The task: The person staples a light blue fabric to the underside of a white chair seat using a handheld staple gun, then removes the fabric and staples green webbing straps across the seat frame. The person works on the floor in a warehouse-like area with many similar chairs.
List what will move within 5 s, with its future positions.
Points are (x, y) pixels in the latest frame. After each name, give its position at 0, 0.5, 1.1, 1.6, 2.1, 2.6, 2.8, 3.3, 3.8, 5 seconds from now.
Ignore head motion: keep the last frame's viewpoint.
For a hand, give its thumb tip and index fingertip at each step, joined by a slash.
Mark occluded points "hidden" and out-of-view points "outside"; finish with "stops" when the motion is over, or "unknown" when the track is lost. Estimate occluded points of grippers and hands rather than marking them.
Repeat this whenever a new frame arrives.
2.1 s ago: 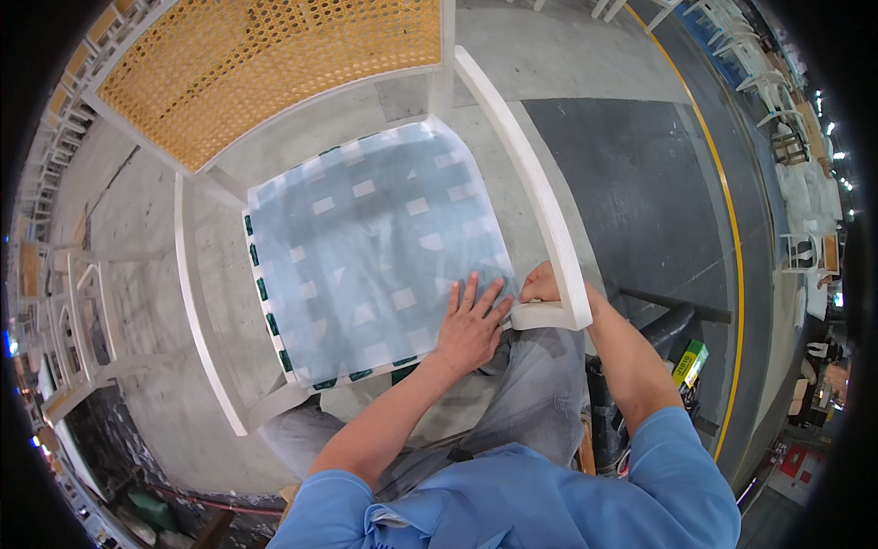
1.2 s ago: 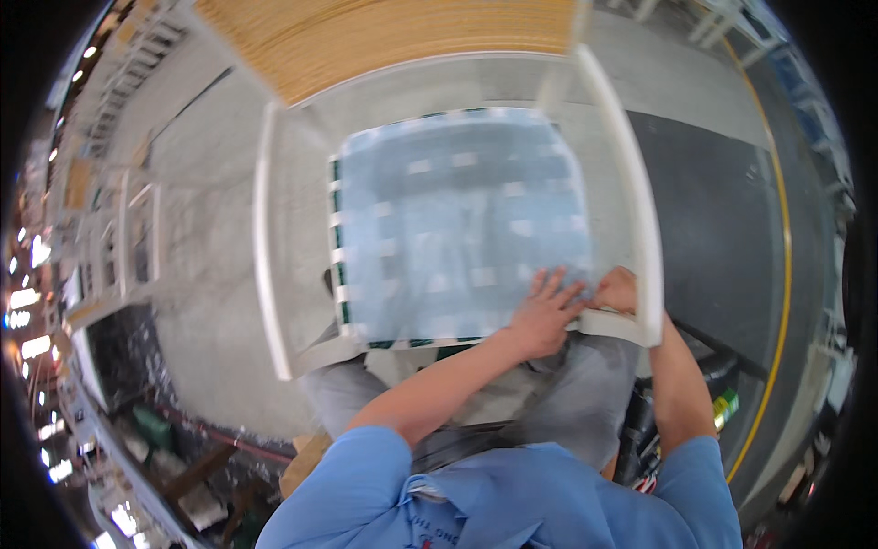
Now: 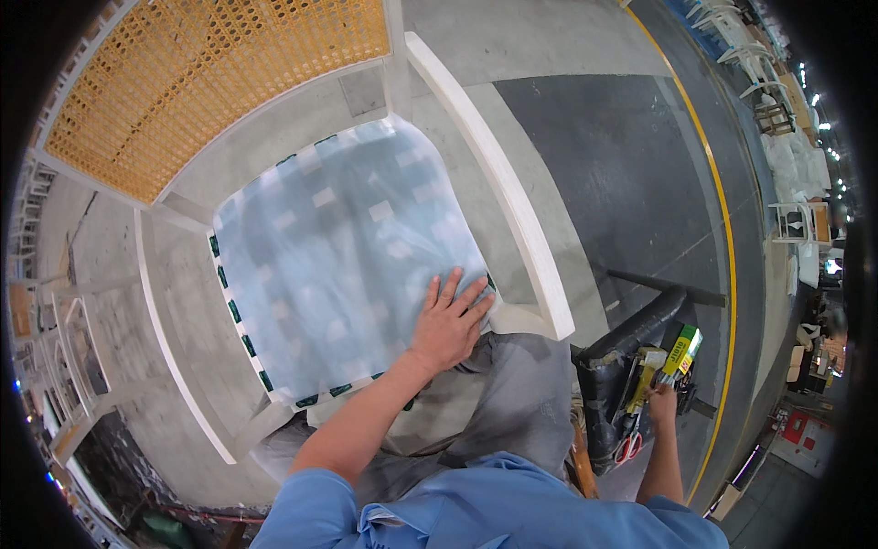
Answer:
yellow pneumatic staple gun: (642, 379) (654, 366) (543, 272) (538, 284) (533, 287) (525, 285) (525, 284) (528, 256) (512, 252) (495, 214)
left hand: (476, 322)/(493, 297) (475, 324)/(492, 296) (482, 324)/(497, 301) (485, 324)/(497, 305) (485, 324)/(498, 307) (478, 326)/(494, 307) (468, 320)/(484, 295) (461, 257)/(464, 223) (464, 259)/(463, 221) (446, 227)/(447, 192)
right hand: (644, 390)/(651, 386) (645, 376)/(655, 353) (557, 296)/(525, 260) (552, 288)/(508, 279) (544, 288)/(502, 286) (541, 288)/(498, 289) (536, 282)/(497, 293) (543, 278)/(509, 244) (525, 273)/(488, 238) (509, 237)/(472, 203)

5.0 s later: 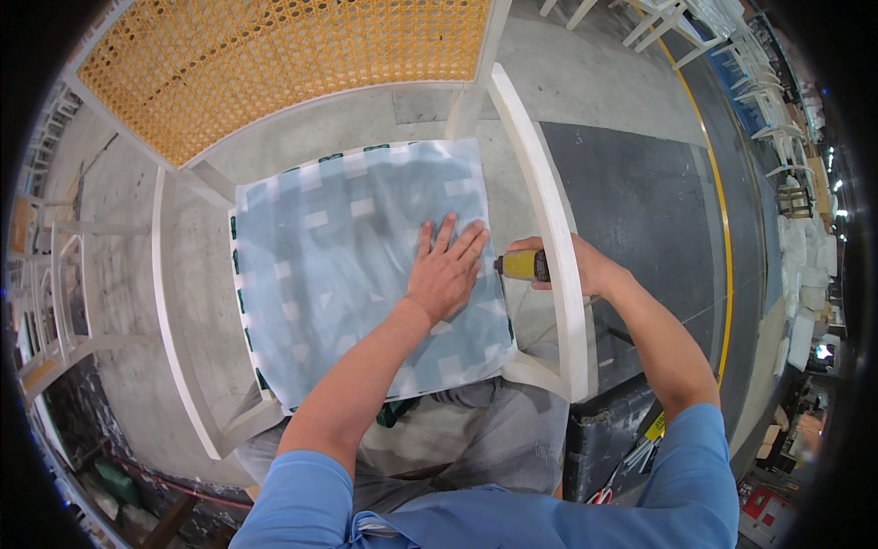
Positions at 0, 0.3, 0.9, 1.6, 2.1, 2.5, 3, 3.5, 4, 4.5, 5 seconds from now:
yellow pneumatic staple gun: (530, 265) (531, 263) (525, 226) (518, 205) (508, 179) (504, 174) (500, 156) (497, 153) (498, 153) (499, 154) (504, 164)
left hand: (476, 265)/(485, 231) (477, 265)/(486, 230) (471, 217)/(479, 184) (465, 205)/(471, 174) (458, 199)/(463, 168) (456, 200)/(461, 169) (453, 179)/(458, 153) (454, 180)/(458, 154) (452, 181)/(449, 154) unknown
right hand: (538, 290)/(510, 249) (536, 285)/(506, 245) (536, 248)/(509, 211) (531, 231)/(503, 191) (521, 207)/(489, 167) (521, 202)/(486, 165) (504, 185)/(497, 150) (490, 175)/(493, 147) (489, 176)/(493, 153) (489, 179)/(493, 159) (485, 179)/(486, 168)

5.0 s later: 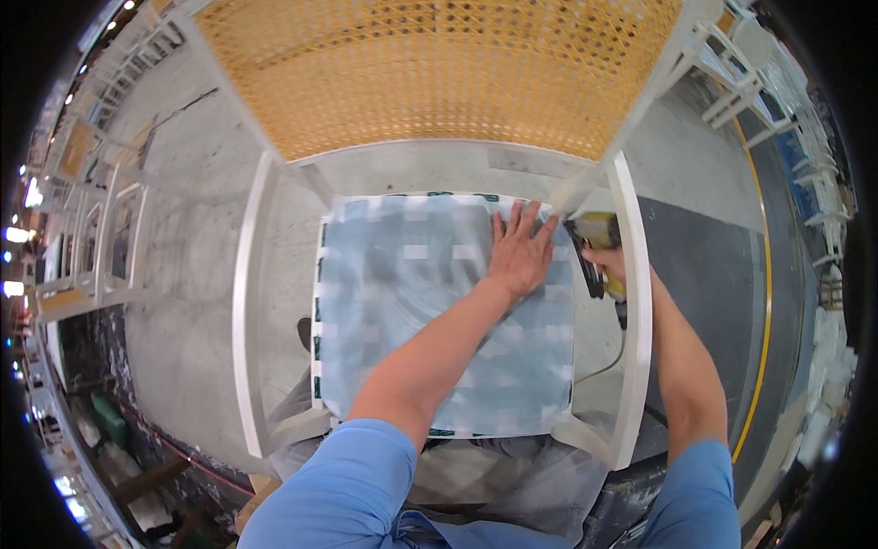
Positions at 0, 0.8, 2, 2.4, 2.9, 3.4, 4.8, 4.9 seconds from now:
white armchair with cane back: (442, 236) (444, 235) (451, 221) stops
light blue fabric sheet: (446, 313) (441, 319) (466, 293) (460, 288) (460, 287) (468, 292) (474, 294) (460, 288)
yellow pneumatic staple gun: (598, 244) (702, 496) (614, 413) (601, 394) (602, 394) (590, 409) (593, 421) (587, 418)
left hand: (549, 243)/(553, 213) (404, 388)/(420, 392) (557, 393)/(575, 362) (559, 391)/(575, 365) (559, 391)/(574, 366) (501, 388)/(526, 365) (447, 398)/(447, 363) (442, 395)/(440, 361)
right hand: (579, 255)/(581, 244) (688, 495)/(717, 471) (596, 408)/(604, 398) (581, 389)/(592, 381) (580, 392)/(594, 380) (569, 407)/(580, 397) (570, 413)/(579, 403) (570, 416)/(579, 406)

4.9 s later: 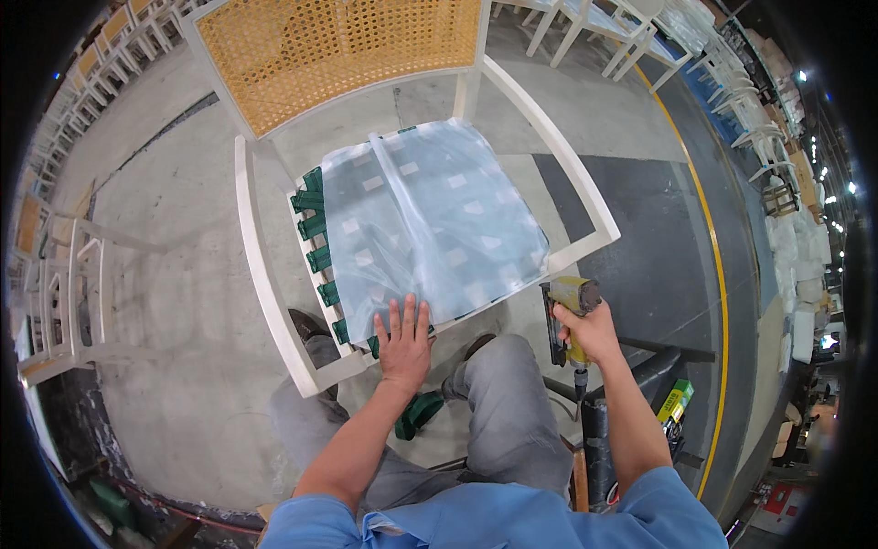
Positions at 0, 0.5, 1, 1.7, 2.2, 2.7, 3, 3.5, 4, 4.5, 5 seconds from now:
light blue fabric sheet: (425, 226) (440, 221) (430, 220) (426, 224) (433, 224) (423, 224) (422, 223) (420, 224) (425, 223) (422, 224) (402, 227)
yellow pneumatic staple gun: (572, 307) (554, 319) (532, 301) (541, 306) (553, 316) (529, 300) (526, 298) (525, 297) (498, 314) (495, 315) (463, 333)
left hand: (434, 338)/(424, 302) (442, 332)/(424, 291) (429, 351)/(419, 314) (337, 381)/(336, 366) (369, 329)/(376, 325) (372, 339)/(372, 337) (375, 339)/(375, 338) (377, 338)/(378, 337) (379, 335)/(381, 333) (379, 338)/(389, 334) (377, 341)/(387, 339)
right hand: (556, 308)/(560, 301) (529, 319)/(537, 312) (509, 304)/(520, 298) (522, 308)/(528, 298) (532, 317)/(539, 308) (510, 305)/(518, 297) (506, 303)/(516, 295) (503, 304)/(515, 292) (477, 321)/(487, 308) (473, 326)/(484, 312) (445, 347)/(454, 329)

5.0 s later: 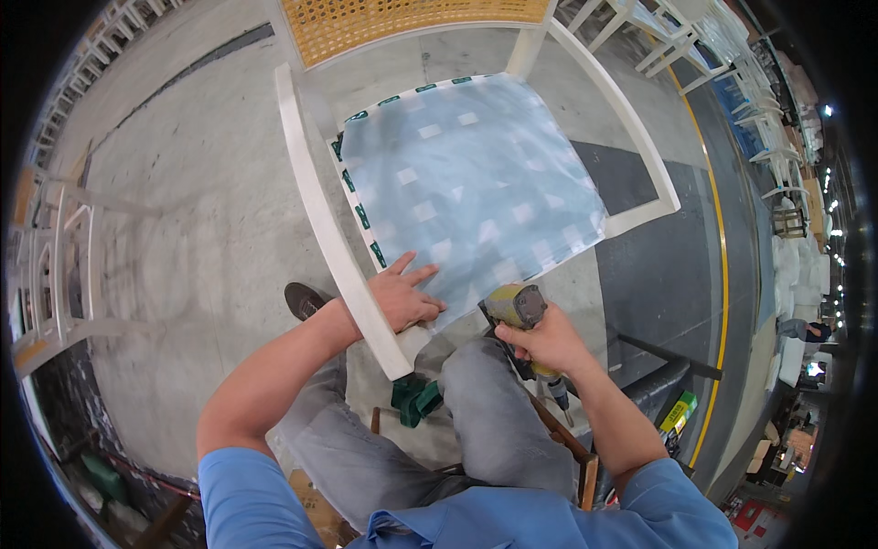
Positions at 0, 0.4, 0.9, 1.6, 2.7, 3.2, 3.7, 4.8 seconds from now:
white armchair with cane back: (456, 137) (456, 137) (455, 145) (445, 138) (445, 138) (445, 138) (458, 118) (442, 184)
light blue fabric sheet: (471, 192) (467, 193) (479, 202) (469, 194) (456, 192) (467, 191) (500, 215) (483, 258)
yellow pneumatic staple gun: (519, 317) (509, 321) (582, 292) (489, 323) (468, 327) (462, 327) (581, 363) (598, 378)
left hand: (419, 320)/(429, 318) (423, 321)/(429, 317) (385, 335)/(389, 321) (394, 325)/(430, 315) (408, 327)/(436, 316) (402, 326)/(435, 314) (346, 257)/(383, 259) (434, 352)/(405, 317)
right hand: (500, 331)/(507, 312) (489, 334)/(497, 306) (560, 319)/(563, 266) (474, 348)/(479, 320) (463, 354)/(454, 307) (456, 354)/(449, 311) (558, 391)/(568, 333) (577, 411)/(584, 345)

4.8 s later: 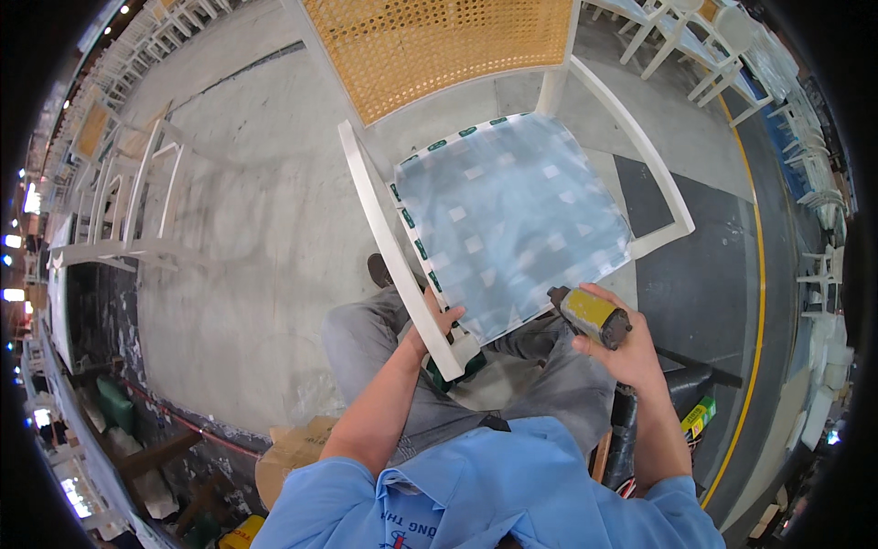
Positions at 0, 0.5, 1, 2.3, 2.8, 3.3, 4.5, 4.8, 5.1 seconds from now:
white armchair with cane back: (487, 172) (488, 170) (494, 170) (520, 149) (524, 150) (514, 147) (524, 150) stops
light blue fabric sheet: (510, 222) (504, 220) (498, 212) (485, 207) (487, 209) (478, 209) stops
yellow pneumatic staple gun: (593, 317) (554, 294) (475, 296) (475, 314) (476, 316) (470, 315) (456, 275) (455, 275) (464, 239)
left hand: (463, 306)/(443, 275) (472, 308)/(452, 289) (464, 323)/(453, 297) (473, 321)/(445, 293) (473, 322)/(445, 295) (471, 327)/(446, 296) (453, 272)/(448, 266) (453, 268)/(443, 260) (442, 240)/(421, 239)
right hand: (572, 343)/(582, 288) (552, 318)/(536, 267) (487, 314)/(454, 287) (498, 326)/(458, 304) (502, 330)/(460, 302) (497, 330)/(459, 306) (478, 284)/(445, 267) (478, 283)/(445, 266) (467, 259)/(446, 233)

